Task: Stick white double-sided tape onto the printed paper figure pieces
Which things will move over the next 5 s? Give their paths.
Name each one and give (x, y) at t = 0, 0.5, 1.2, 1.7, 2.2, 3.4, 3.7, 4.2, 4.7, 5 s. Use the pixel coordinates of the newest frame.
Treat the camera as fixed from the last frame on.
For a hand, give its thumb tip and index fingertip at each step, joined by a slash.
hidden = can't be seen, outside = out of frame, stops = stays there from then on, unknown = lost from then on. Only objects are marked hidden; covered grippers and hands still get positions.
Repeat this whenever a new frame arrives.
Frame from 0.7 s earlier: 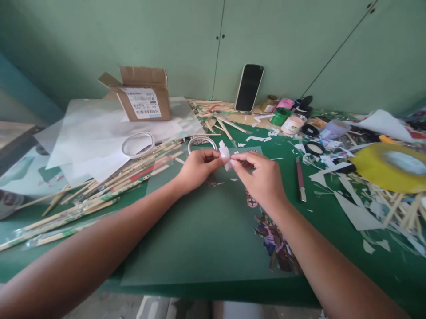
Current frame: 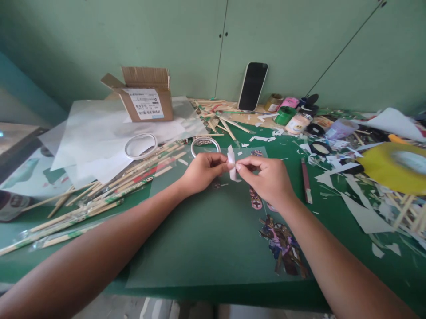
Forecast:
left hand: (240, 167)/(231, 172) (240, 165)/(228, 171) (239, 165)/(228, 171) (236, 163)/(229, 170) (235, 163)/(229, 170) (233, 164)/(229, 166) (231, 164)/(230, 168) (233, 171)/(231, 171) (235, 164)/(227, 168) (234, 161)/(226, 167)
right hand: (238, 166)/(232, 172) (238, 167)/(231, 169) (238, 169)/(230, 168) (238, 169)/(230, 168) (238, 167)/(233, 170) (248, 165)/(246, 166) (265, 155)/(264, 153) (229, 170)/(231, 168) (230, 169)/(235, 179) (232, 165)/(235, 174)

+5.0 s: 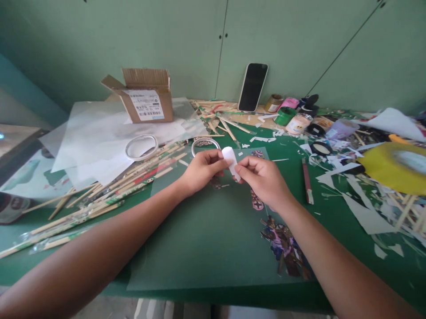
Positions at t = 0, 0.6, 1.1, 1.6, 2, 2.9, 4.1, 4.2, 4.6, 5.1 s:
small printed paper figure piece with white back: (232, 164) (234, 167) (235, 170) (237, 173) (235, 173) (236, 175) (231, 157) (229, 155) (236, 161) (234, 158)
left hand: (235, 162)/(227, 168) (242, 171)/(228, 175) (242, 172)/(231, 177) (244, 176)/(229, 182) (242, 174)/(229, 181) (243, 177)/(228, 184) (232, 156)/(226, 163) (230, 153)/(226, 164) (240, 164)/(235, 163) (234, 170)/(239, 161)
right hand: (233, 167)/(236, 175) (239, 167)/(234, 173) (244, 169)/(245, 182) (245, 169)/(253, 183) (241, 170)/(243, 183) (242, 171)/(249, 185) (260, 150)/(259, 151) (243, 159)/(242, 162) (248, 155)/(248, 163) (249, 154)/(250, 160)

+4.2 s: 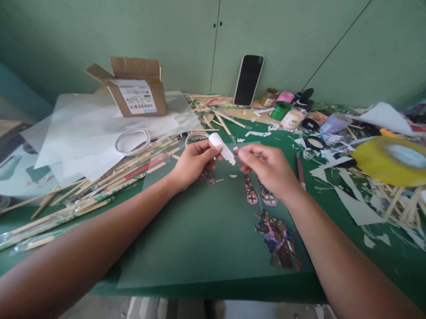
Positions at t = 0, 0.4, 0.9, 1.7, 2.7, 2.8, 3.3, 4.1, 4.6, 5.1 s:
small printed paper figure piece with white back: (222, 149) (229, 154) (227, 152) (223, 163) (220, 159) (220, 160) (220, 164) stops
left hand: (223, 147)/(219, 158) (233, 158)/(228, 157) (227, 164)/(232, 155) (232, 168)/(226, 168) (229, 160)/(224, 169) (230, 160)/(226, 169) (228, 165)/(228, 171) stops
right hand: (236, 152)/(235, 156) (241, 148)/(241, 156) (242, 147)/(243, 154) (234, 159)/(232, 164) (232, 159)/(227, 159) (232, 159)/(226, 161) (231, 163)/(225, 168) (233, 163)/(227, 169) stops

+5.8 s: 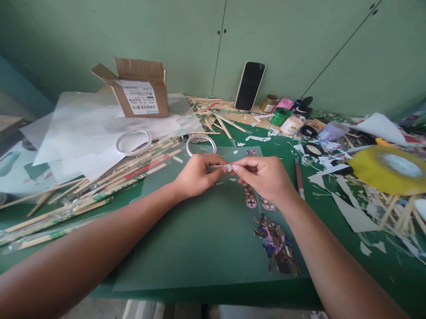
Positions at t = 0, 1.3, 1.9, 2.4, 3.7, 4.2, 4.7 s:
right hand: (233, 167)/(228, 174) (234, 170)/(231, 180) (234, 169)/(233, 178) (232, 166)/(236, 170) (238, 162)/(236, 160) (235, 162)/(230, 166) (233, 165)/(228, 169)

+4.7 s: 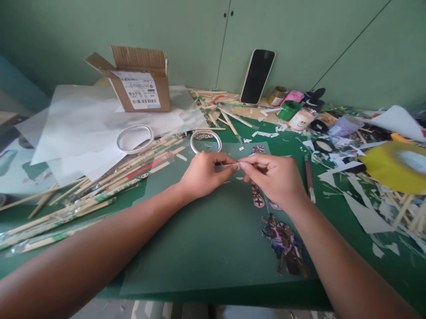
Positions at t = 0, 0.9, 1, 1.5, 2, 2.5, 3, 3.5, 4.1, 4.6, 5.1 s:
small printed paper figure piece with white back: (230, 166) (234, 164) (233, 165) (245, 161) (242, 155) (305, 128) (265, 142) (248, 155) stops
left hand: (238, 167)/(237, 170) (239, 166)/(238, 170) (239, 165)/(238, 168) (234, 169)/(247, 177) (229, 174)/(248, 173) (241, 194)/(248, 184) (239, 181)/(246, 176) (238, 180)/(245, 168) (238, 182)/(250, 168) (238, 183)/(249, 172) (235, 184)/(243, 176)
right hand: (241, 164)/(236, 168) (251, 158)/(247, 161) (267, 148)/(264, 152) (287, 144)/(275, 142) (254, 151)/(243, 148) (325, 120)/(314, 130) (270, 133)/(266, 140) (245, 145)/(247, 151) (243, 148)/(244, 143) (242, 148)/(247, 140) (238, 138)/(241, 133)

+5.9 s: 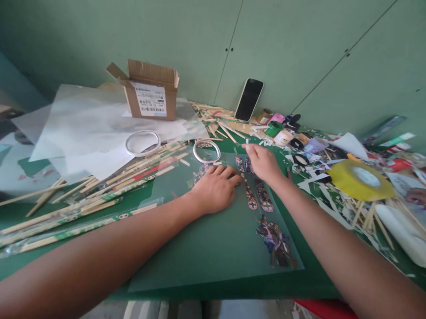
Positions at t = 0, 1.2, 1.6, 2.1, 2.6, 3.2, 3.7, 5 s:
translucent plastic sheet: (212, 218) (212, 218) (212, 218) (218, 210) (228, 199) (223, 203) (228, 202) (241, 196)
bunch of printed paper figure cutouts: (199, 176) (199, 176) (199, 176) (199, 176) (205, 185) (212, 195) (209, 202) (206, 214)
left hand: (234, 189)/(239, 184) (234, 183)/(237, 180) (163, 185)/(166, 166) (153, 179)/(157, 169) unknown
right hand: (248, 146)/(239, 147) (254, 181)/(242, 175) (268, 194)/(255, 188) (233, 263)/(216, 243) (250, 249)/(223, 230) (245, 250)/(219, 236) (233, 251)/(219, 234) (249, 231)/(237, 218)

